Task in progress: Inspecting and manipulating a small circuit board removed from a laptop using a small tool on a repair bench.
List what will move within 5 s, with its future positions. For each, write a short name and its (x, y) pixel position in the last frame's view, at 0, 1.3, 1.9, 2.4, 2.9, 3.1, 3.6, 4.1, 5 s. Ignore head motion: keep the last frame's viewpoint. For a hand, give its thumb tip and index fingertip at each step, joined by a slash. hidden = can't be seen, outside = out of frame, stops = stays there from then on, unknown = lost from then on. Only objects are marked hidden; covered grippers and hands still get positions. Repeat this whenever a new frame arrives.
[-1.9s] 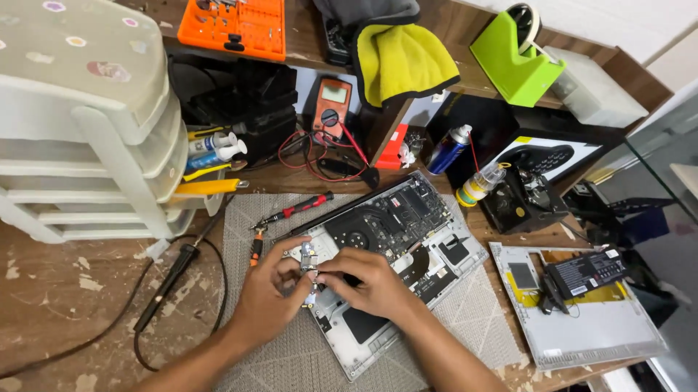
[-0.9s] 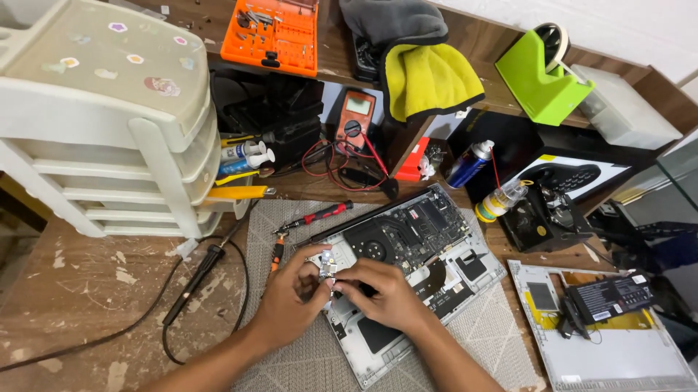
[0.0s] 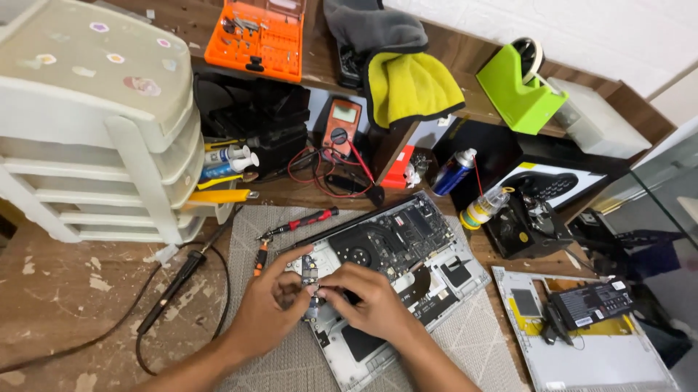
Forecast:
small circuit board: (311, 283) (306, 284) (304, 282) (311, 281) (309, 282) (309, 284) (311, 282) (305, 277) (283, 265)
black ribbon cable: (351, 296) (351, 296) (341, 284) (337, 288) (340, 296) (342, 299) (342, 297) (337, 295) (343, 290)
left hand: (313, 293)/(312, 249) (305, 284)/(300, 238) (306, 284)/(294, 235) (313, 284)/(301, 238) (314, 283)/(301, 239) (316, 288)/(303, 241) (315, 282)/(303, 239) (305, 275)/(293, 233) (276, 274)/(274, 238)
right hand: (319, 294)/(317, 287) (340, 278)/(337, 272) (328, 289)/(326, 272) (321, 297)/(317, 279) (320, 301)/(317, 287) (319, 301)/(315, 289) (320, 300)/(320, 291) (321, 301)/(318, 293) (254, 189)/(241, 184)

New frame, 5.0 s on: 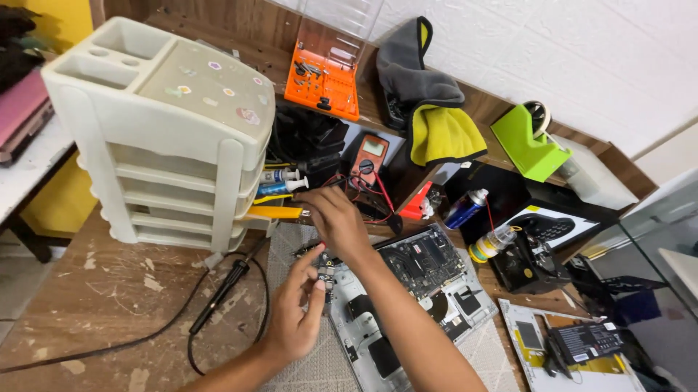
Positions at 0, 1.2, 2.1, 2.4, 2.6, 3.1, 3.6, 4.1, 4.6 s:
small circuit board: (326, 274) (334, 286) (344, 297) stops
thin yellow-handled tool: (273, 197) (419, 308) (396, 278) (385, 294) (384, 295) (381, 298) stops
left hand: (319, 283)/(319, 249) (344, 293)/(339, 257) (351, 302)/(358, 286) (350, 303)/(350, 295) (348, 297)/(348, 300) (351, 299)/(344, 309) stops
right hand: (308, 204)/(297, 198) (434, 264)/(429, 257) (389, 277)/(389, 284) (374, 288)/(377, 286) (372, 290)/(373, 283) (370, 293)/(372, 284) stops

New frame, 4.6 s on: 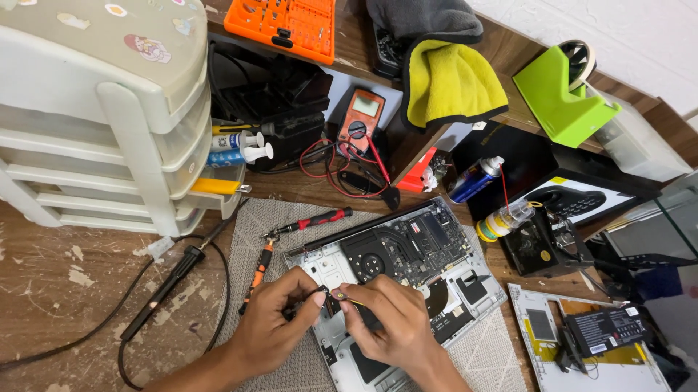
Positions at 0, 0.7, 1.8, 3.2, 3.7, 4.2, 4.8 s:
right hand: (342, 301)/(344, 291) (339, 306)/(341, 298) (350, 294)/(353, 282) (332, 301)/(339, 308) (337, 300)/(342, 301) (335, 296)/(343, 303) (346, 288)/(350, 283)

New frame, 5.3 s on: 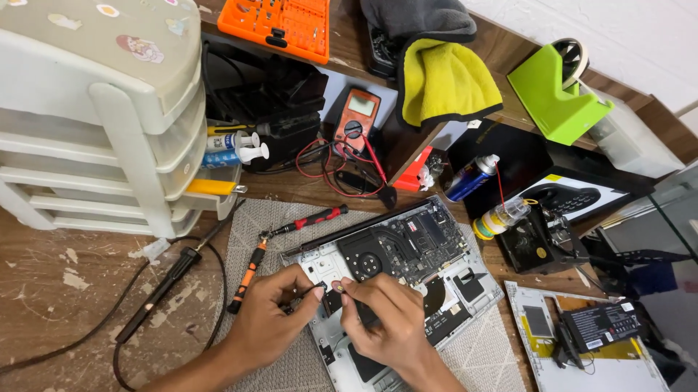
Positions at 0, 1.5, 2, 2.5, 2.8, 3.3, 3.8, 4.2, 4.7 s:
small circuit board: (309, 293) (310, 292) (313, 300) (311, 292) (310, 319) (312, 289) (313, 291) (313, 284) (311, 292)
left hand: (321, 294)/(315, 308) (321, 293)/(318, 308) (328, 301)/(322, 315) (325, 291)/(318, 308) (334, 323)/(331, 330) (317, 290)/(327, 296) (321, 291)/(325, 299) (319, 295)/(323, 295) (320, 298)/(324, 302)
right hand: (343, 293)/(345, 289) (340, 297)/(340, 295) (342, 298)/(340, 295) (341, 294)/(341, 293) (339, 289)/(344, 287) (335, 301)/(336, 306) (340, 297)/(340, 299) (342, 285)/(343, 286) (334, 294)/(336, 295)

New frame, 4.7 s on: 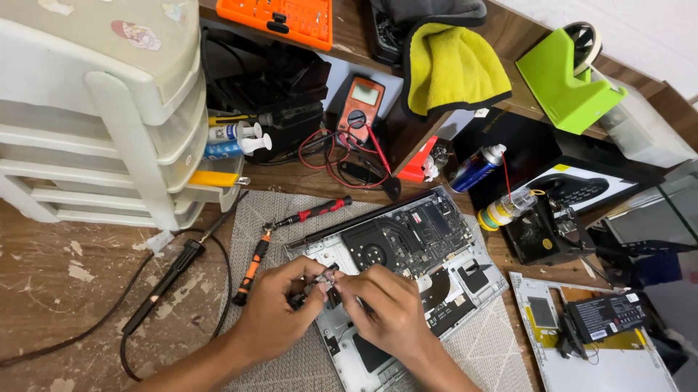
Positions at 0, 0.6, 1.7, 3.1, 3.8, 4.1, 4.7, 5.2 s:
thin yellow-handled tool: (348, 290) (349, 287) (355, 288) (352, 281) (353, 276) (357, 275) (366, 279) (358, 279)
left hand: (325, 289)/(329, 293) (326, 288)/(328, 291) (332, 293)/(335, 295) (329, 286)/(330, 256) (334, 293)/(343, 266) (331, 286)/(337, 260) (336, 290)/(342, 266) (335, 288)/(331, 301)
right hand: (339, 285)/(341, 286) (340, 285)/(344, 289) (343, 283)/(349, 291) (346, 280)/(349, 283) (351, 275)/(347, 280) (356, 277)/(354, 279) (362, 266)/(356, 271) (353, 275)/(351, 278)

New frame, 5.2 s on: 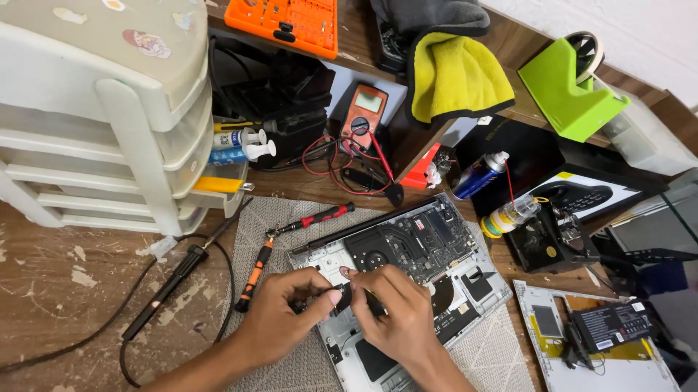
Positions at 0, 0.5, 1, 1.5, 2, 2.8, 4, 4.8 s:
left hand: (338, 296)/(334, 310) (338, 304)/(330, 318) (339, 302)/(331, 317) (334, 299)/(329, 314) (329, 292)/(328, 303) (335, 291)/(334, 304) (335, 304)/(339, 299) (336, 299)/(344, 283)
right hand: (357, 283)/(354, 286) (356, 287)/(351, 289) (353, 289)/(350, 291) (355, 289)/(353, 291) (347, 297)/(348, 299) (349, 290)/(347, 290) (352, 286)/(354, 290) (350, 287)/(348, 289)

